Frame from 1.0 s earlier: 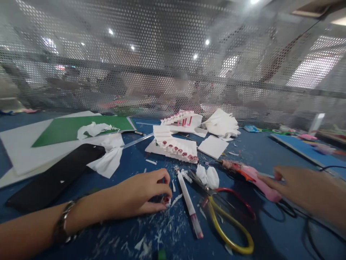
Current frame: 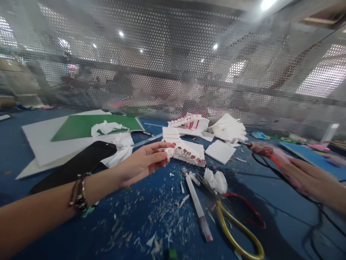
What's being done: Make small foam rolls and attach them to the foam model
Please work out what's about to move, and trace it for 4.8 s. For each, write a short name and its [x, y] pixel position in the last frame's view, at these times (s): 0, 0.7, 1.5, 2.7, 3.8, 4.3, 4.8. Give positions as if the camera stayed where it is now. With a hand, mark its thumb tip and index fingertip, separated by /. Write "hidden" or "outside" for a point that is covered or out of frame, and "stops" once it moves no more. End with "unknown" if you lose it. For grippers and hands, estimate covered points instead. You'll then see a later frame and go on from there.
small white foam roll with red center: [169, 152] [167, 147] [170, 150] [169, 150] [160, 135] [169, 137] [168, 138]
pink hot glue gun: [277, 157] [221, 131] [214, 136] [214, 136] [259, 150] [261, 162] [259, 162]
left hand: [171, 155]/[173, 147] [169, 150]/[173, 145] [171, 149]/[171, 147] [169, 147]/[170, 152] [161, 136]/[160, 130] [171, 138]/[171, 138] [171, 140]/[169, 140]
right hand: [276, 158]/[278, 171] [220, 146]/[227, 143] [218, 154]/[219, 143] [222, 152]/[223, 141] [257, 166]/[268, 170] [262, 177]/[272, 181] [260, 179]/[272, 185]

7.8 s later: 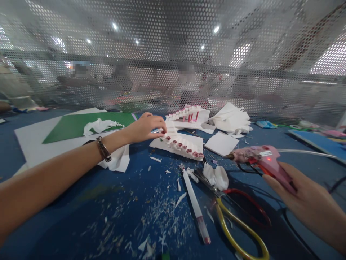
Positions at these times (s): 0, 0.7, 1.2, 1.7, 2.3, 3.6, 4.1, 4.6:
pink hot glue gun: [261, 158] [264, 158] [265, 161] [266, 165] [280, 171] stops
white foam staircase model with red rolls: [178, 143] [180, 145] [182, 149] [171, 143] [161, 175] [160, 171] stops
left hand: [164, 135]/[165, 133] [167, 138]/[167, 132] [158, 157]/[165, 146] [156, 127]/[160, 129] [154, 170]/[154, 156] [157, 173]/[161, 148] stops

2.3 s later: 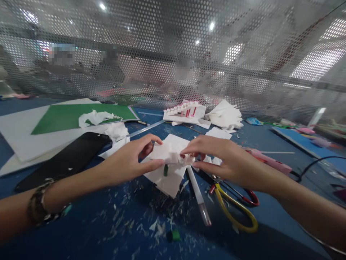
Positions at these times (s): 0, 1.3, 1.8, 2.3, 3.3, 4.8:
left hand: [164, 159]/[160, 146] [165, 161]/[166, 139] [165, 161]/[166, 138] [165, 161]/[166, 138] [165, 162]/[166, 138] [173, 178]/[176, 154]
right hand: [193, 165]/[181, 156] [182, 158]/[176, 158] [181, 156]/[178, 158] [182, 157]/[178, 154] [181, 159]/[179, 157] [198, 161]/[190, 161]

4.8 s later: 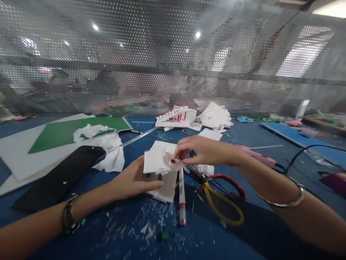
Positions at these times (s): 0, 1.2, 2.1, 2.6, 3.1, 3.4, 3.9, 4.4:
small white foam roll with red center: hidden hidden [112, 176] [132, 124] [140, 127] [144, 129] [141, 132] [141, 132]
white foam staircase model with red rolls: [162, 166] hidden [144, 171] [155, 139] [162, 139] [159, 141] [157, 144] [157, 145]
right hand: [183, 162]/[176, 163] [184, 147]/[180, 145] [174, 147]/[176, 150] [182, 139]/[179, 134] [182, 135]/[181, 134] [176, 141]/[177, 138] [175, 144]/[176, 140] [202, 139]/[199, 141]

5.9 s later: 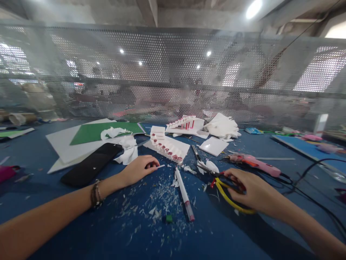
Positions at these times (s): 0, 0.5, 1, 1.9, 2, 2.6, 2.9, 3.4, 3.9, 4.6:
scissors with yellow and red handles: [224, 185] [229, 185] [234, 183] [246, 176] [249, 175] [232, 185] [234, 188] stops
crumpled white tissue: [208, 167] [208, 167] [208, 167] [212, 170] [214, 166] [179, 158] [194, 182] [192, 182] [206, 135] [199, 152]
left hand: [158, 167]/[158, 169] [156, 168]/[156, 170] [150, 158]/[149, 157] [208, 178]/[209, 169] [209, 169]/[210, 168] [177, 149]/[176, 153] [185, 174]/[191, 169] [166, 171]/[167, 169] [151, 144]/[156, 137] [142, 131]/[151, 133]

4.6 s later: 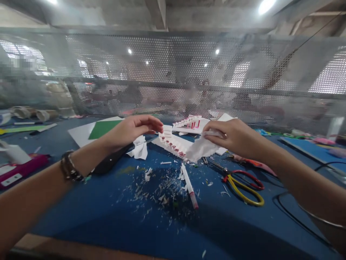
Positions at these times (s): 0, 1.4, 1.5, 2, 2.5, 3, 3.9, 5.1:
white pen with red cap: [190, 186] [190, 186] [190, 186] [190, 186] [190, 186] [190, 186] [174, 144] [182, 143]
white foam staircase model with red rolls: [172, 144] [172, 144] [172, 144] [171, 140] [175, 133] [176, 129] stops
scissors with yellow and red handles: [235, 181] [235, 181] [235, 181] [235, 181] [235, 181] [235, 181] [235, 181] [225, 173]
crumpled white tissue: [204, 147] [138, 133] stops
left hand: [155, 127]/[162, 129] [137, 146]/[133, 152] [139, 144]/[131, 151] [151, 146]/[147, 147] [155, 143]/[160, 140] [168, 134]/[156, 137] [171, 143]/[171, 140] [173, 151]/[172, 148]
right hand: [202, 136]/[203, 138] [148, 121]/[148, 121] [162, 135]/[164, 137] [178, 154]/[177, 141] [180, 144]/[179, 131] [191, 172]/[184, 174] [177, 144]/[171, 141] [236, 179]/[228, 178]

